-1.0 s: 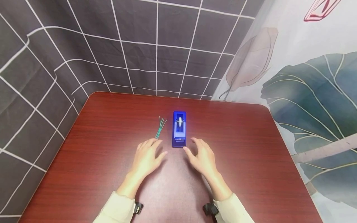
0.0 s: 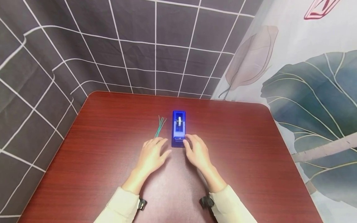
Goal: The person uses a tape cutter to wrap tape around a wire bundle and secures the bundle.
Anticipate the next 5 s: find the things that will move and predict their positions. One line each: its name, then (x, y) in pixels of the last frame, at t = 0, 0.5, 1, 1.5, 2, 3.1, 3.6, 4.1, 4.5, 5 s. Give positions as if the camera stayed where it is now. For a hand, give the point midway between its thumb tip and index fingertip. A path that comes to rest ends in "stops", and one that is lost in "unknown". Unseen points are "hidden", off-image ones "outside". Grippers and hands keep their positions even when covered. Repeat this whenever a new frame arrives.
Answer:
left hand: (171, 146) (174, 145) (176, 142) (177, 139) (177, 138) (177, 138) (178, 137) (182, 132) (180, 139) (179, 140)
right hand: (187, 138) (186, 138) (185, 137) (184, 137) (183, 136) (183, 134) (185, 132) (187, 134) (182, 130) (182, 131)

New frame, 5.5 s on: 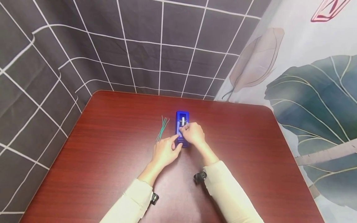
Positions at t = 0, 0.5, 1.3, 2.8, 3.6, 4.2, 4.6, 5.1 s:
clear tape strip: (182, 129) (184, 129) (183, 132) (183, 141) (182, 142) (183, 143) stops
right hand: (184, 131) (187, 133) (184, 138) (184, 150) (184, 154) (184, 156) (185, 157) (184, 159)

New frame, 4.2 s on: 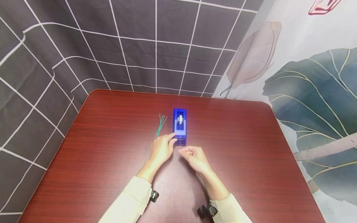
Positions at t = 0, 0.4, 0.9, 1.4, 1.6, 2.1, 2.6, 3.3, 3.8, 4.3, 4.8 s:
clear tape strip: (180, 141) (180, 142) (180, 143) (180, 144) (180, 144) (180, 146) (180, 146) (180, 147) (180, 148) stops
right hand: (182, 154) (182, 155) (181, 157) (181, 159) (181, 160) (181, 162) (181, 164) (182, 165) (182, 166) (182, 169) (181, 171)

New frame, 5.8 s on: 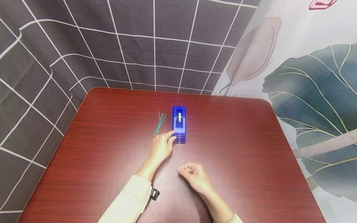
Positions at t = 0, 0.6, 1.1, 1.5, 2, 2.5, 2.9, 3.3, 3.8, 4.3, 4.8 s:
green wire bundle: (159, 126) (159, 126) (159, 126) (159, 126) (158, 128) (157, 129) (155, 127) (154, 128) (153, 133) (154, 135) (153, 138)
left hand: (177, 134) (168, 132) (159, 134) (155, 135) (151, 135) (149, 136) (150, 138) (149, 140) (146, 142) stops

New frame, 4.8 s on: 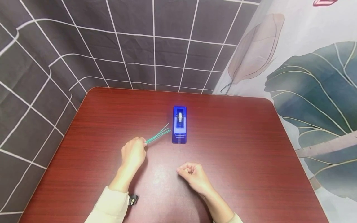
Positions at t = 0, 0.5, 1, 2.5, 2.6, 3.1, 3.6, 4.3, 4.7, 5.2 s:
green wire bundle: (153, 138) (154, 141) (156, 144) (166, 149) (167, 149) (171, 149) (175, 149) (180, 151) stops
left hand: (146, 145) (146, 147) (147, 149) (157, 153) (158, 153) (161, 155) (164, 153) (169, 154) stops
right hand: (179, 173) (180, 172) (182, 169) (185, 164) (185, 164) (184, 163) (183, 163) (181, 163) stops

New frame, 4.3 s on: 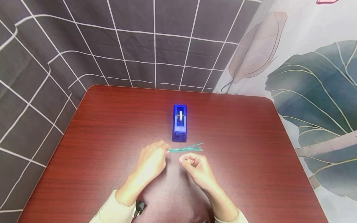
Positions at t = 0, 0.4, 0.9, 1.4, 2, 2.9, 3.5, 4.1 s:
green wire bundle: (181, 150) (182, 151) (183, 152) (183, 154) (184, 156) stops
left hand: (169, 153) (170, 154) (171, 155) (172, 156) (173, 157) stops

